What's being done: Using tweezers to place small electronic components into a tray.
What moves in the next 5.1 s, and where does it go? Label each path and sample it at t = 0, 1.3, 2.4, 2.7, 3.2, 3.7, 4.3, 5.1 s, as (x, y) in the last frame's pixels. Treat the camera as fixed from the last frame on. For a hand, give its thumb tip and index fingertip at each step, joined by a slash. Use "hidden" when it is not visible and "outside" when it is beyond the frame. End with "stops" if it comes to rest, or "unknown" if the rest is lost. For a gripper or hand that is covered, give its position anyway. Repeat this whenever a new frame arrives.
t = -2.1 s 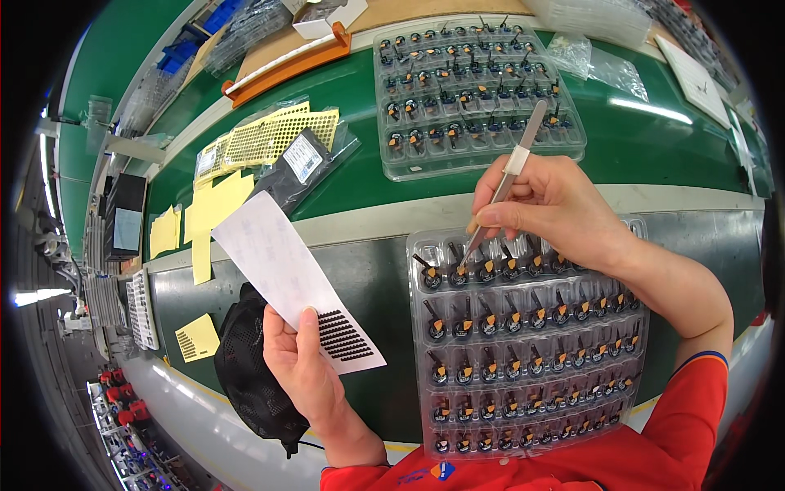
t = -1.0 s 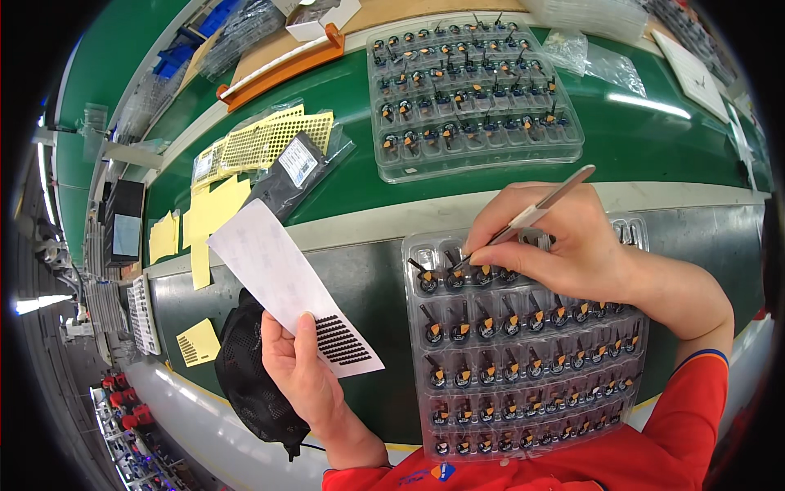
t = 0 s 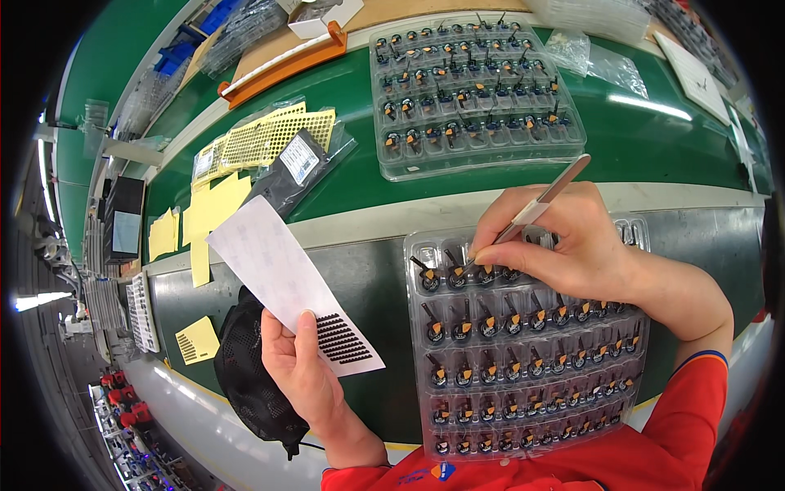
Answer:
metal tweezers with tape band: (525, 215) (513, 205) (445, 253) (436, 251) (452, 180) (447, 173) (504, 170) (595, 172)
white sheet of black adhesive pads: (292, 282) (354, 285) (386, 287) (387, 289) (313, 286) (312, 280) (372, 273) (381, 270)
left hand: (307, 316)/(292, 288) (358, 320)/(349, 289) (379, 325)/(382, 295) (379, 325)/(381, 295) (324, 319)/(318, 293) (321, 316)/(315, 292) (348, 288)/(341, 267) (407, 273)/(406, 261)
right hand: (491, 256)/(492, 240) (487, 230)/(470, 220) (426, 290)/(415, 285) (416, 287)/(411, 280) (436, 194)/(443, 197) (431, 199)/(437, 203) unknown

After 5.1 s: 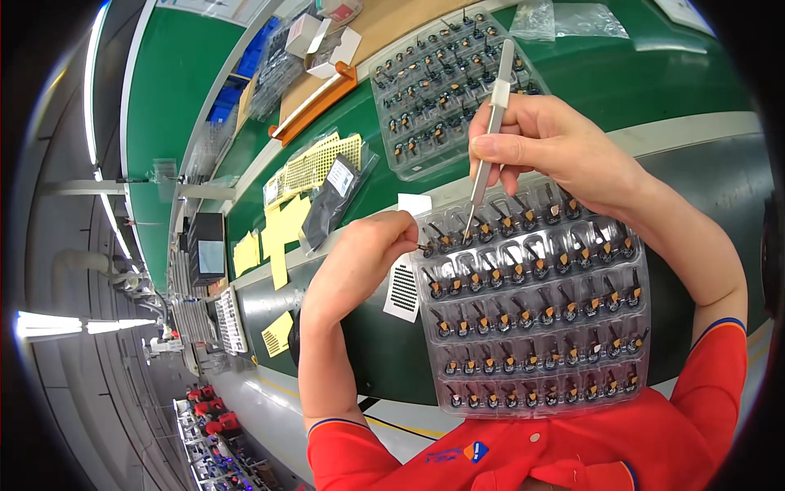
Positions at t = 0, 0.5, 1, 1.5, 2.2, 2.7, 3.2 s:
metal tweezers with tape band: (492, 133) (496, 137) (468, 146) (415, 165) (424, 167) stops
left hand: (412, 247)/(408, 238) (420, 239)/(419, 229) (419, 272)/(414, 258) (446, 303)/(428, 279) (444, 305)/(436, 284) (444, 306)/(436, 284) unknown
right hand: (478, 144)/(475, 155) (484, 142)/(484, 152) (453, 153)/(463, 158) (407, 186)/(417, 187) (418, 188)/(424, 191) stops

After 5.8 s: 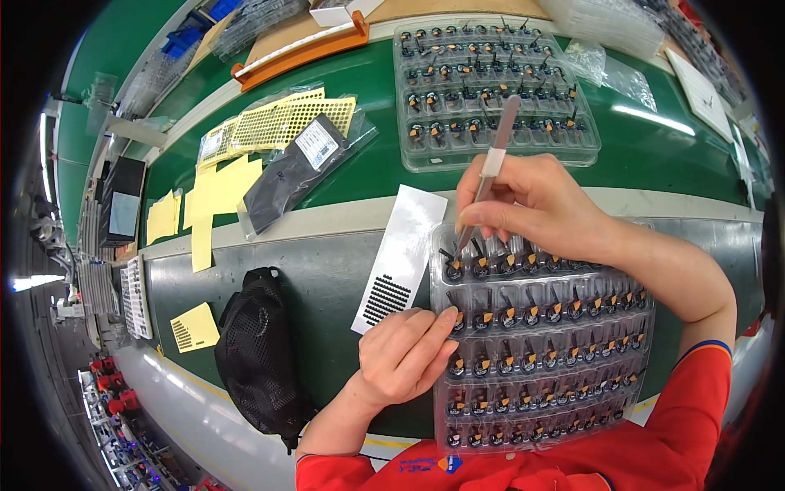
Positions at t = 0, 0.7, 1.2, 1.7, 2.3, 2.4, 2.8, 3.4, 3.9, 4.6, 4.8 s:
metal tweezers with tape band: (488, 174) (501, 195) (499, 189) (498, 185) (503, 177) (497, 186) (501, 183) (503, 182) (502, 177) (560, 17) (615, 75)
right hand: (470, 218)/(469, 213) (478, 241)/(477, 228) (476, 230)/(476, 220) (477, 227)/(477, 217) (480, 220)/(481, 213) (476, 226)/(478, 218) (478, 226)/(479, 219) (478, 228)/(478, 218) (477, 224)/(479, 214) (593, 7)/(575, 10) unknown

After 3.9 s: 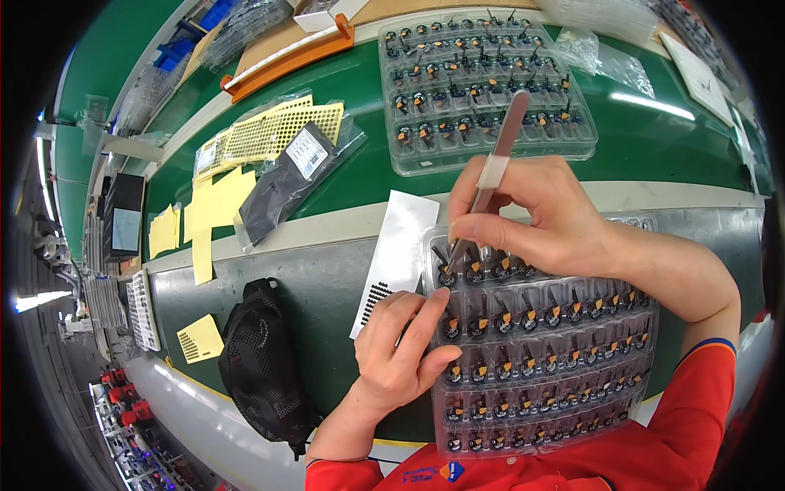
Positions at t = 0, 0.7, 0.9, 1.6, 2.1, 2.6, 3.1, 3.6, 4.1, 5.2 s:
metal tweezers with tape band: (489, 180) (542, 3) (607, 62) (681, 185) (680, 185) (669, 198) (672, 198) (666, 196) (652, 200) (713, 238)
white sheet of black adhesive pads: (395, 260) (395, 260) (395, 260) (395, 260) (395, 260) (395, 260) (376, 283) (367, 437) (438, 362) (697, 347)
left hand: (469, 347)/(441, 295) (391, 294)/(358, 258) (383, 292)/(360, 255) (380, 279)/(367, 243) (381, 276)/(358, 243) (380, 275)/(356, 243) (364, 275)/(335, 258) (318, 405)/(316, 378) (399, 346)/(404, 323) (652, 313)/(646, 269)
right hand: (464, 233)/(467, 220) outside unknown

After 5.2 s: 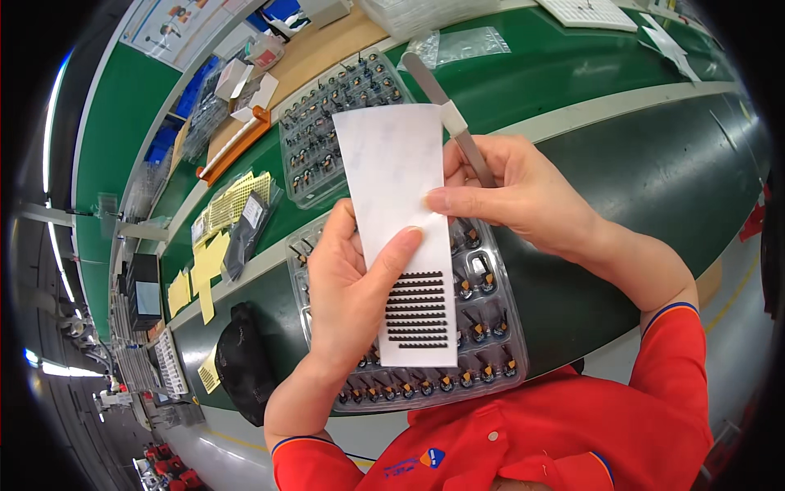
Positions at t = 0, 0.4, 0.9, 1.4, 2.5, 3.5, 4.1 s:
metal tweezers with tape band: (461, 133) (462, 127) (489, 136) (479, 151) (490, 134) hidden (468, 145)
white sheet of black adhesive pads: (404, 231) (417, 214) (410, 209) (422, 206) (301, 198) (286, 206) (290, 206)
left hand: (409, 230)/(402, 200) (405, 227)/(422, 215) (400, 223)/(421, 210) (414, 226)/(430, 211) (300, 219)/(312, 197) (281, 223)/(294, 201) (284, 221)/(300, 198)
right hand: (438, 200)/(439, 195) (443, 173)/(443, 171) (474, 141)/(454, 159) (462, 169)/(451, 179) (482, 127)/(480, 150) unknown

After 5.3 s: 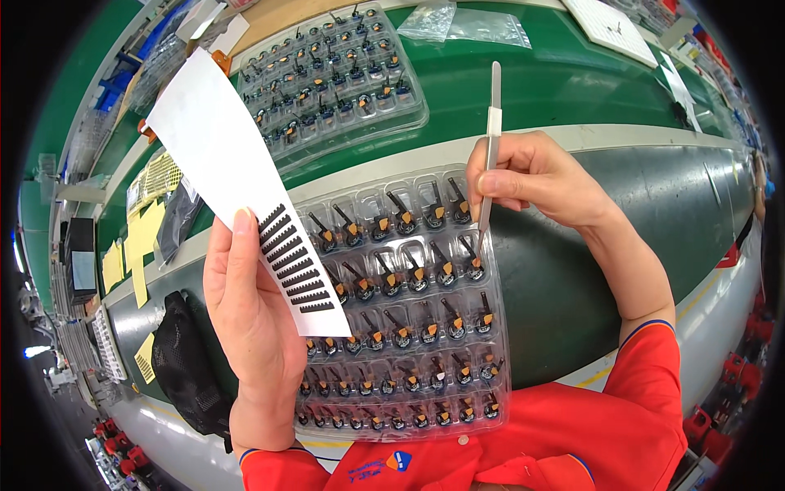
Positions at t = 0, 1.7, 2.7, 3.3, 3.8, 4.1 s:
metal tweezers with tape band: (489, 157) hidden (487, 163) (542, 175) (511, 167) (514, 149)
white sheet of black adhesive pads: (249, 196) hidden (253, 191) (257, 190) (277, 183) (282, 184)

